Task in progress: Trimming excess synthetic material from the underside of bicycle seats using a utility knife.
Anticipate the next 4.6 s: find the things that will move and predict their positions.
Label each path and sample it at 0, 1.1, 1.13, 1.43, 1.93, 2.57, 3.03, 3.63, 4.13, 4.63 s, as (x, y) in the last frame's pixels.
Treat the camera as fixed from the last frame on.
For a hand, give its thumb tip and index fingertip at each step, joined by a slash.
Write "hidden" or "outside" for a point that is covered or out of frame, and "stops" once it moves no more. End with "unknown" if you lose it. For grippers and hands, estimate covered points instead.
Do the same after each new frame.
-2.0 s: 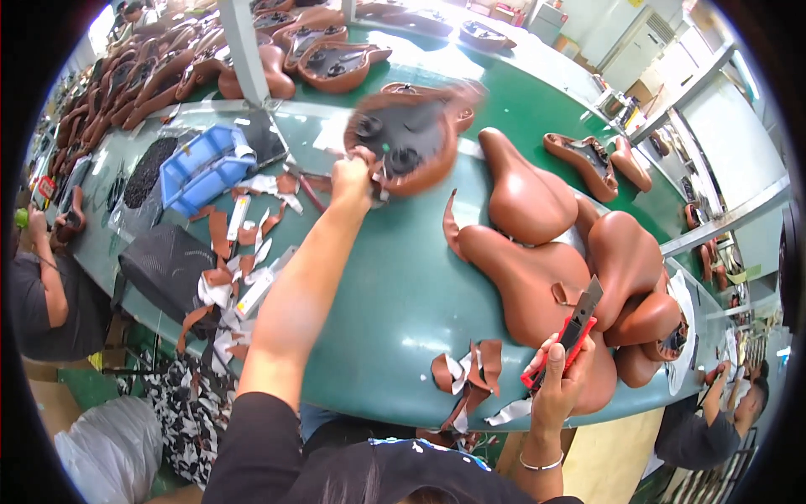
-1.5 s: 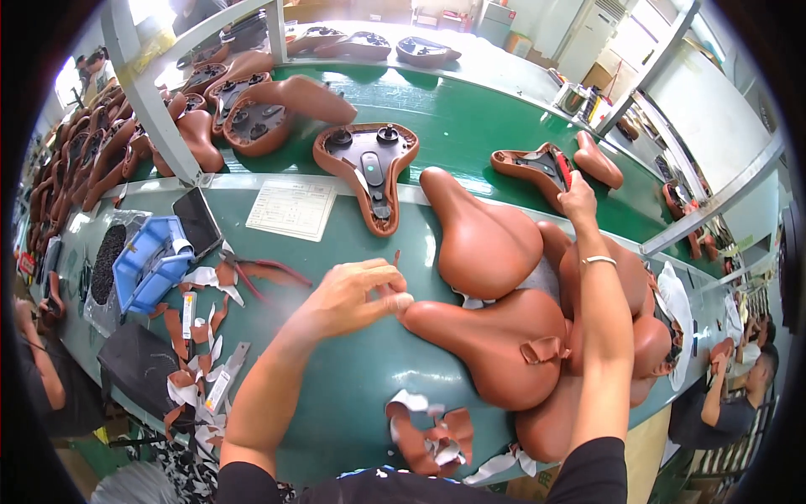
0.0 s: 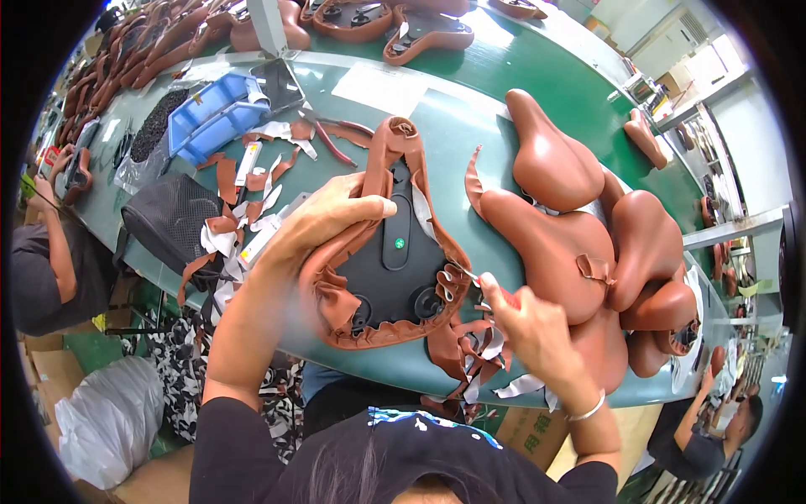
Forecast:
red utility knife: (494, 289) (507, 289) (506, 295) (481, 305) (482, 286) (475, 289) (516, 316) (489, 361) (573, 284) (621, 210)
brown bicycle seat: (390, 258) (389, 305) (390, 308) (398, 304) (406, 280) (397, 339) (432, 334) (459, 310) (432, 324) (433, 47)
brown and white trim strip: hidden (432, 265) (439, 264) (404, 215) (488, 231) (383, 259) hidden hidden hidden hidden
left hand: (390, 207)/(378, 210) (436, 261)/(439, 255) (439, 260)/(440, 257) (425, 224)/(428, 234) (443, 243)/(432, 234) (328, 251)/(353, 278) (389, 360)/(365, 310) (452, 363)/(418, 310) (379, 351)/(380, 287) (455, 138)/(440, 120)
right hand: (501, 319)/(481, 279) (483, 313)/(503, 268) (493, 316)/(505, 274) (487, 331)/(485, 294) (496, 315)/(494, 278) (507, 310)/(482, 278) (528, 332)/(521, 298) (480, 385)/(502, 355) (557, 305)/(584, 279) (604, 203)/(612, 192)

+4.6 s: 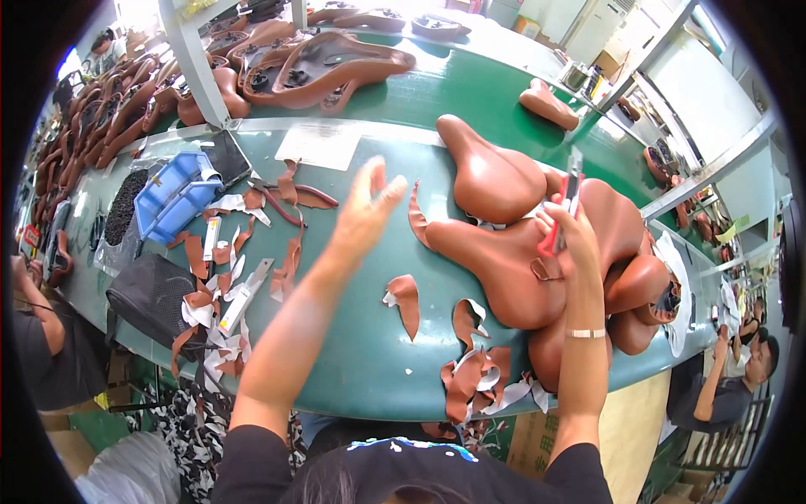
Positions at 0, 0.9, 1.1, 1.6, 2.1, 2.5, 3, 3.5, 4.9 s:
red utility knife: (564, 208) (448, 374) (452, 338) (443, 383) (489, 272) (461, 312) (444, 371) (445, 347) (409, 253)
brown bicycle seat: (494, 179) (340, 337) (348, 334) (344, 358) (354, 371) (368, 367) (367, 371) (362, 371) (335, 350)
brown and white trim strip: hidden hidden hidden hidden hidden (376, 314) (336, 301) (334, 264) hidden
left hand: (386, 185)/(373, 168) (305, 293)/(314, 274) (315, 295)/(324, 274) (316, 328)/(308, 306) (299, 366)/(261, 342) (400, 326)/(391, 320) (371, 308)/(368, 310) (373, 299)/(356, 260) (329, 382)/(353, 396)
right hand: (545, 206)/(553, 192) (443, 389)/(433, 367) (472, 348)/(461, 315) (459, 421)/(448, 382) (456, 292)/(462, 263) (456, 334)/(459, 294) (459, 394)/(452, 360) (463, 368)/(454, 333) (396, 293)/(402, 263)

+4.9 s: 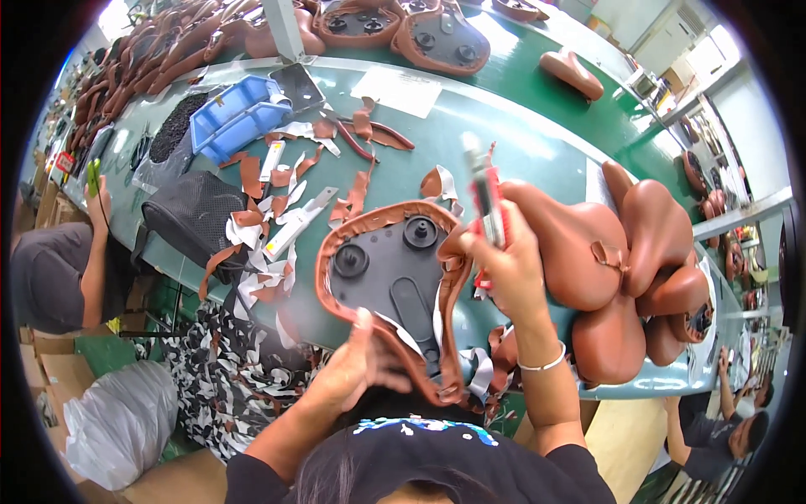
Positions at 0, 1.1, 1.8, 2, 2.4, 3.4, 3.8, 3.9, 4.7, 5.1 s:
red utility knife: (486, 202) (503, 345) (630, 143) (602, 99) (561, 75) (509, 269) (475, 335) (481, 347) (526, 279) (490, 305)
brown bicycle seat: (397, 283) (409, 257) (392, 47) outside outside hidden hidden hidden hidden hidden
brown bicycle seat: (572, 74) (572, 74) (572, 74) (572, 74) (527, 30) (417, 254) (398, 279) (391, 287) (415, 297) (419, 291)
brown and white trim strip: hidden hidden hidden hidden hidden hidden hidden hidden (443, 261) (403, 205)
left hand: (379, 320)/(397, 341) (240, 162)/(252, 143) (370, 89)/(380, 100) (462, 133)/(457, 138) (464, 157)/(457, 160) (404, 203)/(403, 194) (369, 226)/(366, 220) (356, 235)/(353, 227) (464, 259)/(448, 261) (457, 229)/(442, 256)
right hand: (467, 239)/(476, 211) (517, 376)/(508, 341) (609, 138)/(611, 133) (587, 93)/(591, 91) (558, 63)/(567, 65) (515, 294)/(502, 257) (480, 365)/(488, 323) (493, 366)/(497, 328) (511, 307)/(526, 260) (502, 333)/(498, 290)

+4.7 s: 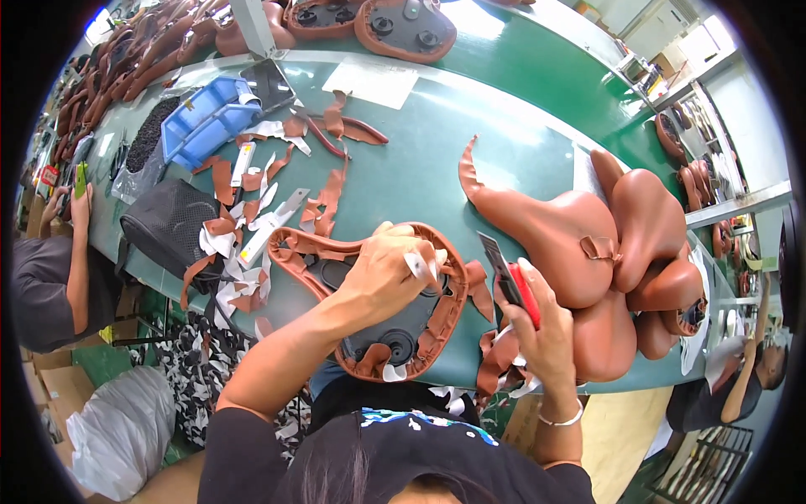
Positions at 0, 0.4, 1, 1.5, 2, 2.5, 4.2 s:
red utility knife: (513, 282) (475, 306) (471, 304) (470, 298) (472, 278) (483, 248) (617, 286)
brown bicycle seat: (390, 306) (393, 303) (395, 288) stops
brown and white trim strip: (423, 263) (376, 206) (341, 194) (350, 206) (370, 137) (395, 290) hidden
left hand: (445, 261)/(429, 262) (436, 230)/(420, 260) (394, 192)/(384, 234) (354, 169)/(370, 198) (392, 146)/(378, 154) (325, 262)/(373, 291) (491, 337)/(498, 331)
right hand: (496, 310)/(513, 262) (488, 334)/(483, 291) (480, 335)/(483, 290) (481, 326)/(481, 281) (493, 306)/(482, 264) (506, 265)/(466, 247) (614, 275)/(612, 264)

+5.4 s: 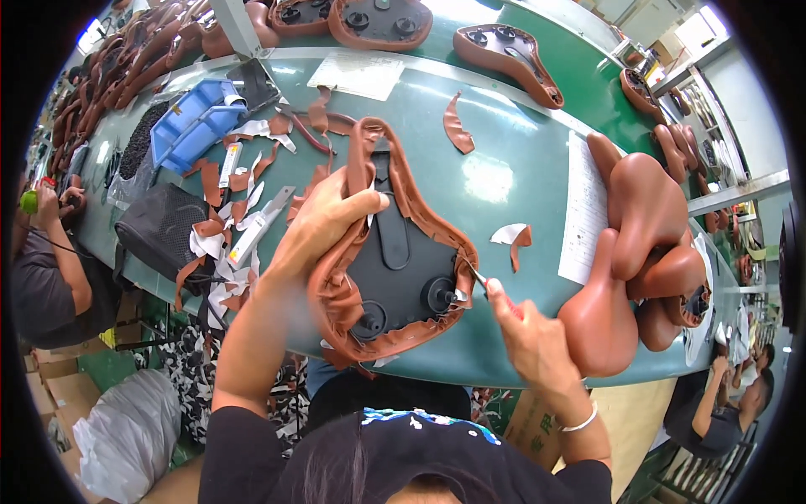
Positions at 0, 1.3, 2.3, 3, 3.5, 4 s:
red utility knife: (489, 287) (477, 300) (483, 279) (467, 275) (500, 308) (496, 310)
brown bicycle seat: (390, 258) (389, 310) (400, 281) (516, 29) stops
brown and white trim strip: hidden (411, 242) (378, 190) (339, 175) (211, 249) (436, 208)
left hand: (381, 202)/(372, 188) (444, 260)/(434, 269) (409, 224)/(411, 214) (355, 163)/(379, 166) (121, 170)/(132, 171) (453, 140)/(457, 176)
right hand: (509, 324)/(489, 285) (489, 329)/(483, 289) (488, 307)/(487, 265) (491, 301)/(476, 267) (532, 336)/(507, 303) (511, 331)/(508, 304)

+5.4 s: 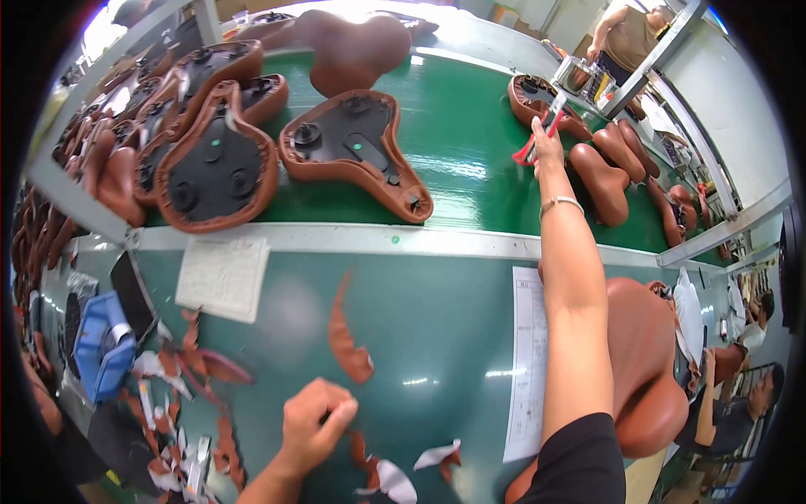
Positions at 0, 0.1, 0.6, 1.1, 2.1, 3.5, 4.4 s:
red utility knife: (542, 130) (527, 118) (554, 158) outside outside outside outside
brown bicycle seat: (542, 103) (542, 103) (521, 124) (327, 498) outside outside outside
left hand: (351, 405)/(346, 410) (353, 413)/(344, 419) (364, 386)/(357, 390) (275, 445)/(302, 416) outside/(278, 494) outside unknown
right hand: (533, 116)/(538, 116) (515, 105)/(523, 106) (547, 142)/(547, 145) outside/(426, 486) outside/(440, 498) outside outside

